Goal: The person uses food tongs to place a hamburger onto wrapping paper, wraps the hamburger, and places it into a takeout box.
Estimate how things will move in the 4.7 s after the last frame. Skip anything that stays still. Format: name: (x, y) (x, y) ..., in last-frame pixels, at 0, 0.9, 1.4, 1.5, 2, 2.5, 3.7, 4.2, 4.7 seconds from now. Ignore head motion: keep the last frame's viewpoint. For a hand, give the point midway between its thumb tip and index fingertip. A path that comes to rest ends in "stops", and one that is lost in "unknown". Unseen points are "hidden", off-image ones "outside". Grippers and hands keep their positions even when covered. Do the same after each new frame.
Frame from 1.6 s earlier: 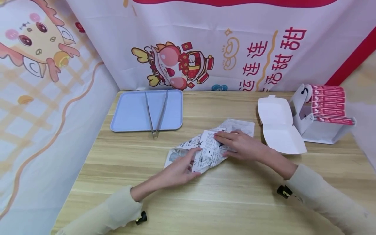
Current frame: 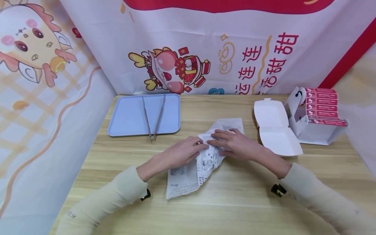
hamburger in newsprint wrapping paper: (207, 155) (215, 155) (215, 155) (215, 155) (216, 156) (217, 155) (216, 155) (215, 158) (216, 158)
left hand: (202, 150) (209, 151) stops
right hand: (211, 148) (232, 124) (226, 130) (226, 131) (224, 126) (221, 128) (214, 108) (194, 129) (199, 130)

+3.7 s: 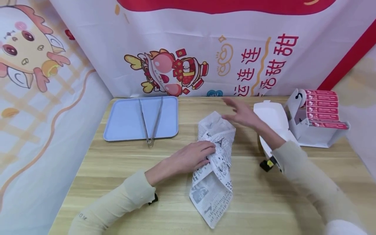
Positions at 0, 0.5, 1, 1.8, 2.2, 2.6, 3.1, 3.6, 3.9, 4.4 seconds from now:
left hand: (210, 156) (211, 158) (211, 159) (213, 160) (212, 159) (212, 159) (213, 156) (211, 150) (203, 141) (199, 144)
right hand: (213, 111) (193, 132) (197, 133) (221, 118) (222, 136) (219, 135) (218, 135) (219, 138) stops

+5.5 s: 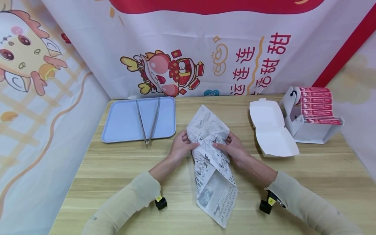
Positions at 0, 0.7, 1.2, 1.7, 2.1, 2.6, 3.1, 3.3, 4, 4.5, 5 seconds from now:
hamburger in newsprint wrapping paper: (210, 156) (209, 153) (209, 155) (208, 157) (208, 157) (207, 157) (208, 158) (208, 158) (206, 162) (204, 164) (204, 165)
left hand: (193, 138) (192, 134) (192, 136) (196, 138) (195, 139) (197, 140) (198, 141) (199, 140) (197, 143) (199, 145) (199, 148)
right hand: (214, 138) (213, 136) (212, 137) (212, 136) (215, 136) (215, 136) (214, 138) (216, 138) (212, 143) (215, 147) (216, 149)

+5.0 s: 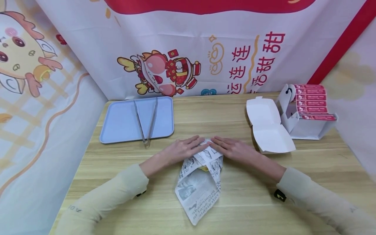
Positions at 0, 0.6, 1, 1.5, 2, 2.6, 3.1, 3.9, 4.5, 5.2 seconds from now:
hamburger in newsprint wrapping paper: (202, 163) (204, 165) (207, 169) (210, 171) (212, 172) (211, 172) (210, 167) (208, 166) (207, 164) (208, 159)
left hand: (197, 146) (196, 153) (199, 158) (206, 165) unknown
right hand: (214, 147) (221, 141) (224, 172) (223, 185) (228, 183) (226, 175) (225, 170) (220, 157) (220, 157) (219, 162)

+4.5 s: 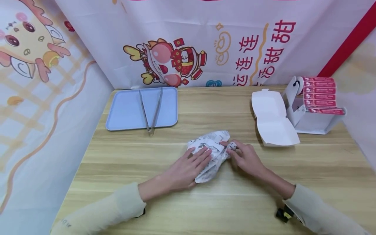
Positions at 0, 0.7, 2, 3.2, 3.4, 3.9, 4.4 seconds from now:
left hand: (205, 167) (202, 158) (196, 155) (201, 146) (202, 146) (213, 147) (213, 148)

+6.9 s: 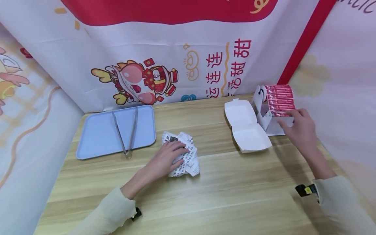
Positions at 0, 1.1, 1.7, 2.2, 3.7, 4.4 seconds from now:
red sticker label: (284, 114) (285, 112) (317, 110) (305, 110) (191, 141) (191, 147)
right hand: (276, 118) (291, 107) (325, 105) (319, 101) (196, 147) (192, 157)

